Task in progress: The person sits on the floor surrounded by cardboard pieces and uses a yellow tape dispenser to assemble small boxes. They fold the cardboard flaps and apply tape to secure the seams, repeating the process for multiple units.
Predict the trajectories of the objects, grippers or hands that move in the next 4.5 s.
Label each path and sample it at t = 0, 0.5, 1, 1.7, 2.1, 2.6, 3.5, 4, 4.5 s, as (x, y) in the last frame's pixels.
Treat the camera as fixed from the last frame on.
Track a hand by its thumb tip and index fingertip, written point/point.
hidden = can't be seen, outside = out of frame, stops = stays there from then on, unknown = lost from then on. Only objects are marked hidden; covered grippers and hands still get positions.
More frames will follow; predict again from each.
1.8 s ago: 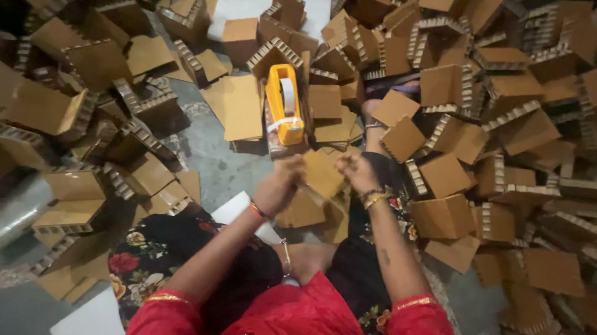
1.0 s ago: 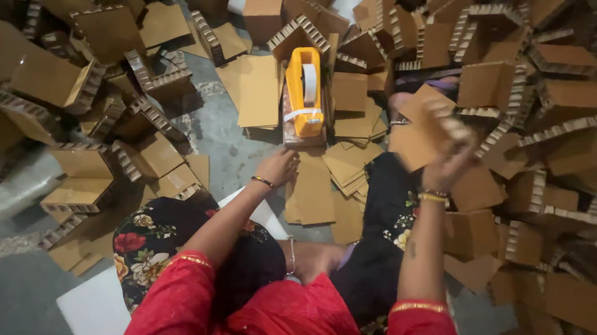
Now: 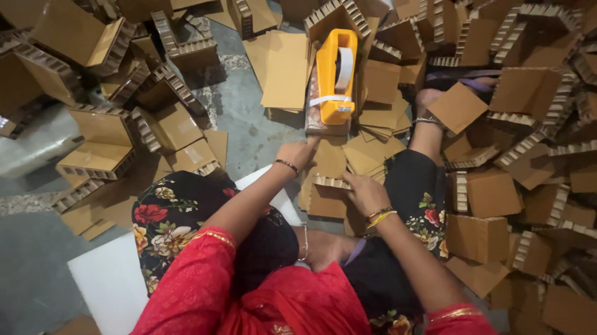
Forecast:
folded honeycomb cardboard piece: (329, 195) (332, 191) (323, 180) (330, 175) (327, 173) (335, 162) (336, 170) (346, 168) (326, 148)
small square cardboard sheet: hidden (376, 157) (364, 157) (381, 185) (330, 187) hidden hidden hidden hidden
left hand: (315, 164)/(315, 140) (334, 188)/(334, 174) (318, 160)/(322, 159) (319, 162)/(325, 155) (323, 172)/(330, 157) (327, 162)/(329, 146) (340, 173)/(341, 143) (332, 171)/(339, 141) (322, 153)/(324, 146)
right hand: (348, 191)/(343, 178) (351, 186)/(350, 161) (357, 171)/(377, 132) (377, 183)/(388, 172) (334, 180)/(334, 171) (342, 162)/(358, 143) (336, 173)/(334, 160) (345, 173)/(340, 160) (366, 91)/(362, 92)

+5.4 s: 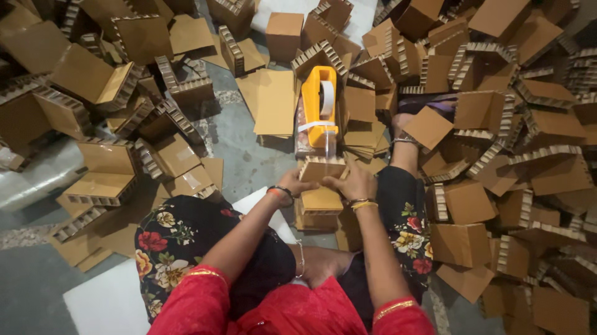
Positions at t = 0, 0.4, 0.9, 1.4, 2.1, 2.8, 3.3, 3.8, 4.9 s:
folded honeycomb cardboard piece: (321, 184) (323, 182) (348, 195) (342, 168) (321, 181) (322, 184) (331, 174) (325, 175) (322, 177)
left hand: (318, 185)/(319, 176) (319, 186)/(318, 171) (331, 203)/(338, 193) (323, 181)/(313, 158) (309, 173)/(319, 162) (309, 175)/(317, 166) (318, 184)/(324, 177) (320, 179)/(324, 153) (315, 181)/(311, 156)
right hand: (324, 177)/(345, 155) (331, 151)/(333, 151) (351, 186)/(352, 161) (350, 173)/(361, 161) (335, 150)/(333, 152) (326, 154)/(326, 149) (334, 164)/(335, 157) (331, 178)/(330, 161) (324, 178)/(326, 184)

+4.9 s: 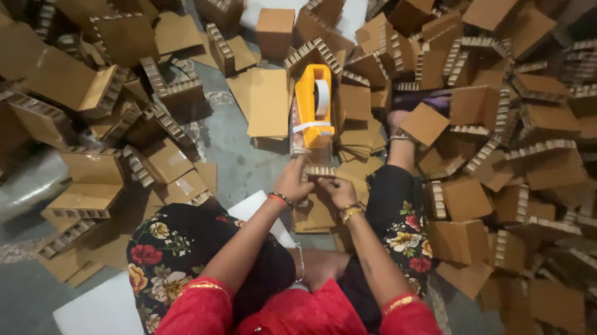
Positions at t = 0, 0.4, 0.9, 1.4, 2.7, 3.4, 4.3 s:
folded honeycomb cardboard piece: (318, 179) (317, 174) (332, 176) (115, 17) hidden hidden hidden
folded honeycomb cardboard piece: (355, 102) (355, 102) (355, 102) (355, 102) (322, 211) stops
left hand: (311, 183)/(306, 158) (304, 178)/(305, 157) (319, 183)/(325, 175) (140, 113)/(140, 90) (309, 176)/(307, 154) (298, 172)/(299, 162) (301, 161)/(295, 160)
right hand: (320, 179)/(323, 185) (326, 165)/(327, 150) (338, 166)/(334, 163) (362, 136)/(363, 128) (338, 198)/(327, 192) stops

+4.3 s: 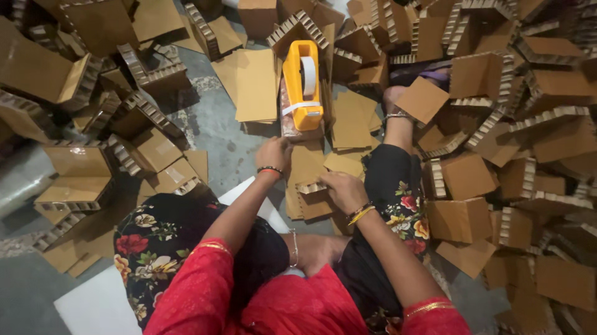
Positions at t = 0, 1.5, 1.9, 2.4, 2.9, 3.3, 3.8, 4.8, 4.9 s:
folded honeycomb cardboard piece: (315, 198) (313, 196) (315, 195) (320, 187) (316, 187) (319, 184) (318, 181) (317, 190) (319, 192)
small square cardboard sheet: hidden hidden hidden (355, 118) (351, 116) (356, 113) (355, 117) (320, 186) (320, 187)
left hand: (292, 147)/(286, 145) (301, 147)/(296, 141) (307, 151)/(296, 136) (307, 177)/(314, 170) (301, 180)/(310, 173) (307, 182)/(313, 169) (303, 172)/(313, 166) (304, 176)/(313, 164) (303, 180)/(313, 167)
right hand: (331, 187)/(321, 178) (329, 188)/(319, 174) (330, 182)/(322, 177) (342, 144)/(345, 141) (342, 138)/(358, 121) (344, 147)/(357, 134) (354, 134)/(374, 118) (326, 188)/(347, 181) (323, 189)/(342, 174)

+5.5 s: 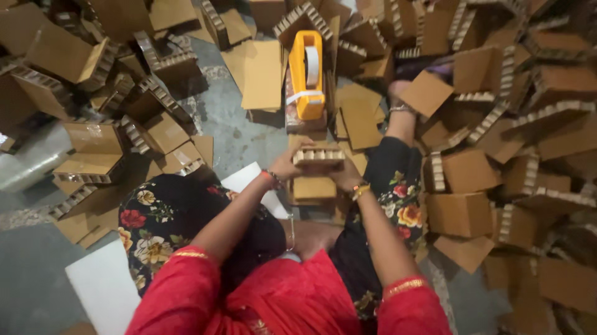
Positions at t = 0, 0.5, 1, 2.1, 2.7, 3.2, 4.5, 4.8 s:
folded honeycomb cardboard piece: (317, 168) (316, 171) (315, 170) (314, 162) (330, 176) (325, 140) (316, 160) (308, 161)
left hand: (311, 172)/(313, 146) (313, 172)/(308, 149) (308, 169)/(307, 161) (307, 162)/(304, 149) (308, 176)/(323, 166) (305, 157)/(292, 140) (300, 154)/(307, 142) (299, 151)/(307, 143)
right hand: (324, 173)/(322, 157) (319, 175)/(317, 161) (330, 110)/(331, 104) (316, 117)/(319, 122) (338, 150)/(341, 137) (329, 146)/(341, 128) (323, 163)/(334, 154) (313, 122)/(317, 122)

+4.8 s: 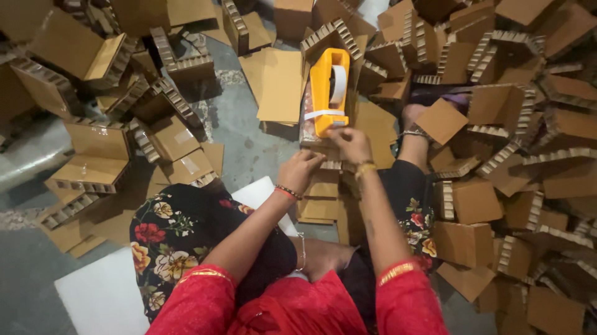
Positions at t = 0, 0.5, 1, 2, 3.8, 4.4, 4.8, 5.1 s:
folded honeycomb cardboard piece: (325, 175) (344, 173) (328, 162) (327, 160) (199, 66) hidden hidden hidden
folded honeycomb cardboard piece: (440, 121) (440, 121) (440, 121) (440, 121) (440, 121) (480, 116) (333, 197) (329, 205)
left hand: (316, 165)/(324, 157) (326, 184)/(345, 180) (319, 173)/(326, 146) (321, 173)/(309, 139) (190, 95)/(200, 84) (283, 129)/(281, 128) (308, 173)/(307, 161) (315, 177)/(314, 157)
right hand: (329, 136)/(331, 135) (347, 160)/(347, 149) (337, 165)/(334, 152) (334, 166)/(336, 172) (420, 138)/(426, 135) (452, 137)/(468, 130) (347, 196)/(347, 181) (329, 207)/(319, 185)

